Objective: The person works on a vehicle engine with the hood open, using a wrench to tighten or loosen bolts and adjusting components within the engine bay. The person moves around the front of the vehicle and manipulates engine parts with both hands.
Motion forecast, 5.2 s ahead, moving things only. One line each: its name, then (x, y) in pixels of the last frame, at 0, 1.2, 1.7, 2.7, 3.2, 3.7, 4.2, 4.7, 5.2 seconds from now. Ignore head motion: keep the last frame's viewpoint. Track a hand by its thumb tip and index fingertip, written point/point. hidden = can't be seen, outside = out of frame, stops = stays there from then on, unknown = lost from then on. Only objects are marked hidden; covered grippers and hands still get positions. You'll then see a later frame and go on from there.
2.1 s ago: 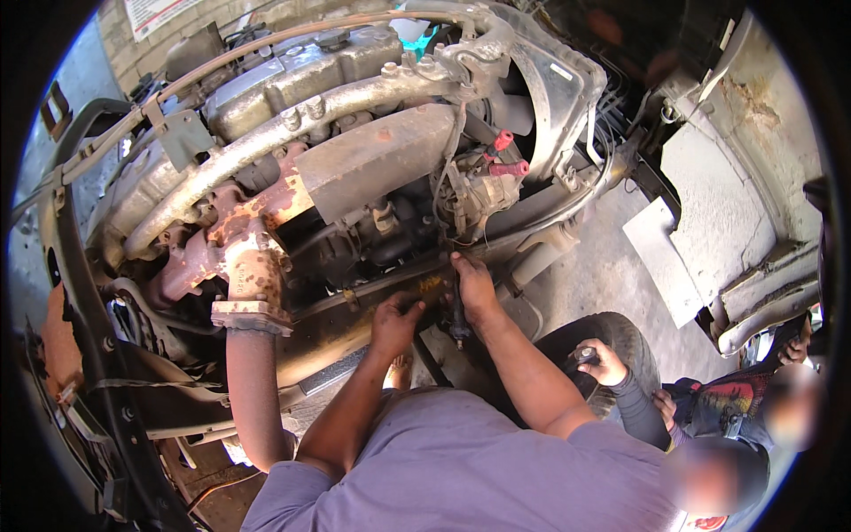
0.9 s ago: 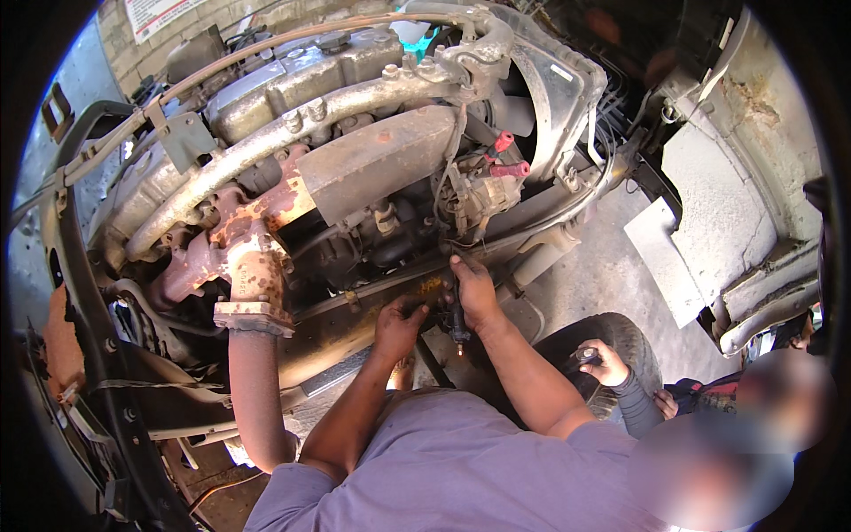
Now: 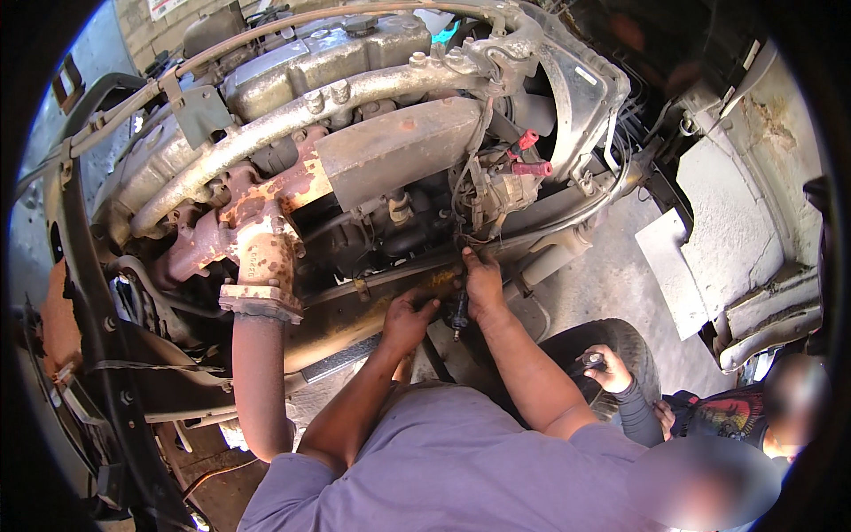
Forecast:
red-handled pliers: (521, 157) (521, 157) (518, 164) (540, 175) (550, 173) (562, 173) stops
dark test light probe with wire: (461, 309) (483, 320) (532, 276) (626, 179) (630, 193) (489, 314) (442, 311) (445, 309) (449, 305)
left hand: (437, 302)/(435, 296) (434, 300)/(429, 292) (440, 301)/(437, 294) (426, 306)/(422, 301) (435, 306)/(432, 300) (426, 308)/(423, 301) stops
right hand: (465, 248)/(460, 243) (468, 264)/(464, 261) (539, 171)/(527, 131) (562, 175)/(560, 165) (563, 177)/(557, 147) (481, 274)/(478, 281) (458, 252)/(459, 248) (459, 251)/(460, 242) (459, 245)/(460, 240)

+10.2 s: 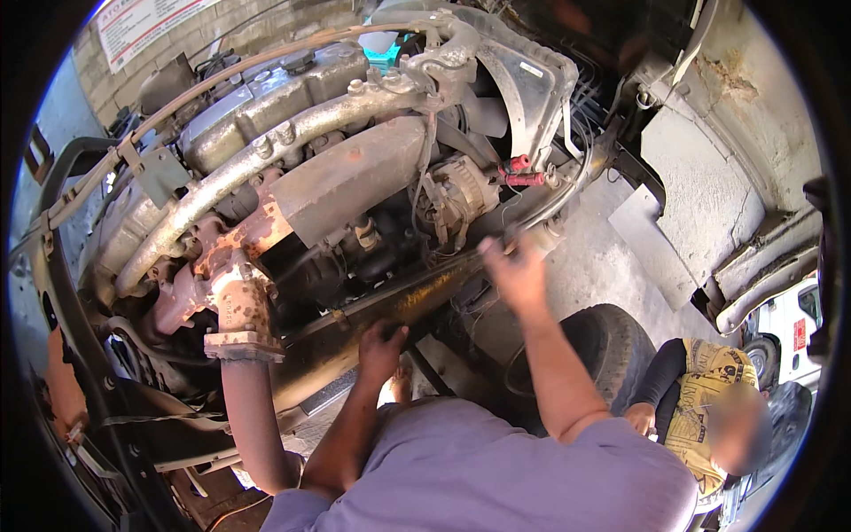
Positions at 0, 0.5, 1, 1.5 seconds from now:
red-handled pliers: (519, 173) (509, 174) (519, 180) (581, 238)
dark test light probe with wire: (509, 249) (537, 247) (562, 245) (555, 300)
left hand: (404, 329)/(401, 325) (402, 324)/(398, 320) (403, 321)/(398, 315) (424, 276)/(415, 255)
right hand: (484, 243)/(504, 234) (505, 143)/(510, 168) (537, 168)/(538, 183) (634, 225)/(561, 219)

